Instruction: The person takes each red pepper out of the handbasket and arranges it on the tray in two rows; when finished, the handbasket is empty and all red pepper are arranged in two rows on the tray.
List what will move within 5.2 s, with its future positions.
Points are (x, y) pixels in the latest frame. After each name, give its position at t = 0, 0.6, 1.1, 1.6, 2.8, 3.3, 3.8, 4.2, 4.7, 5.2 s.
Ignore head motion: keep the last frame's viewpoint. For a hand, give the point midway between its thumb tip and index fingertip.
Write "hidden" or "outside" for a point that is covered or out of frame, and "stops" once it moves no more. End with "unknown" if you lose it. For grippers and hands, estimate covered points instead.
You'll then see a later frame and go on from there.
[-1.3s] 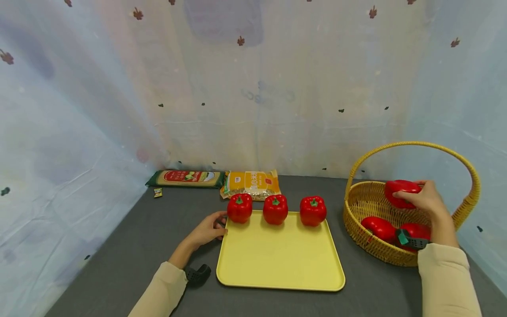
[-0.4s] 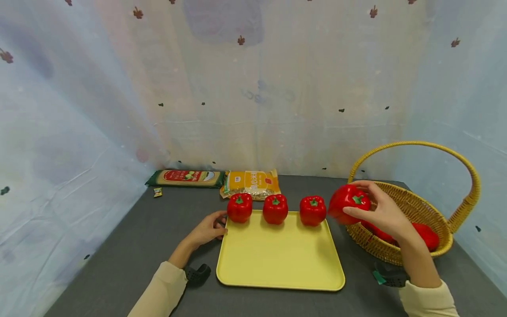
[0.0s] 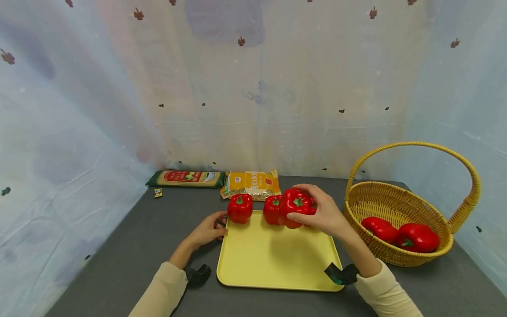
red bell pepper: (297, 208) (253, 232) (252, 236) (253, 235) (236, 232) stops
right hand: (289, 203) (245, 228) (243, 233) (251, 234) (236, 231) (235, 230) (239, 225) (252, 215) (300, 206) (357, 198)

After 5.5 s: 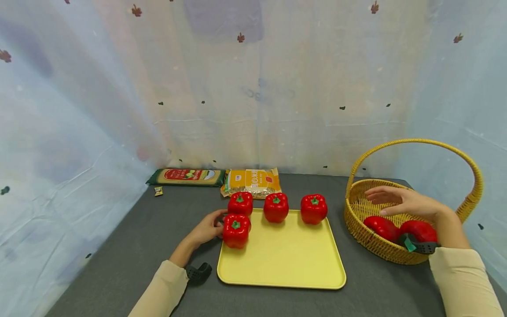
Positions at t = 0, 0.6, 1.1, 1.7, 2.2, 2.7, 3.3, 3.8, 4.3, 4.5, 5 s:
red bell pepper: (381, 228) (381, 228) (380, 228) (376, 212) (378, 192) (334, 203) (289, 223) (285, 232) (283, 235) (283, 236) (280, 234)
right hand: (372, 203) (374, 214) (375, 225) (376, 206) (378, 188) (331, 199) (286, 220) (281, 228) (281, 232) stops

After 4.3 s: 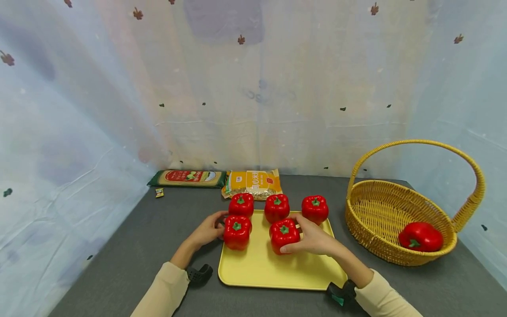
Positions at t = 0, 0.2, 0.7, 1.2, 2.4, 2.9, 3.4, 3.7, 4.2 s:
right hand: (282, 233) (284, 237) (284, 236) (282, 234) (317, 221) (365, 205) (396, 196) (397, 203) (398, 215)

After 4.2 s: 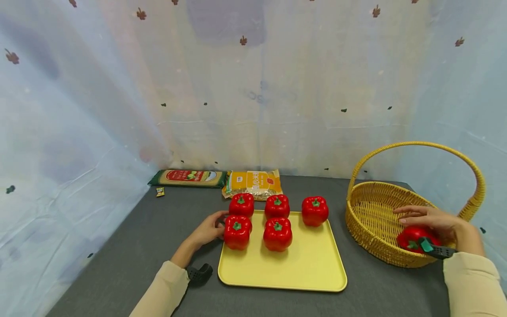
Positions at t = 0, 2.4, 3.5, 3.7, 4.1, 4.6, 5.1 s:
red bell pepper: (418, 239) (351, 217) (328, 227) (327, 230) (321, 236) stops
right hand: (398, 217) (355, 198) (331, 213) (328, 218) (322, 228) stops

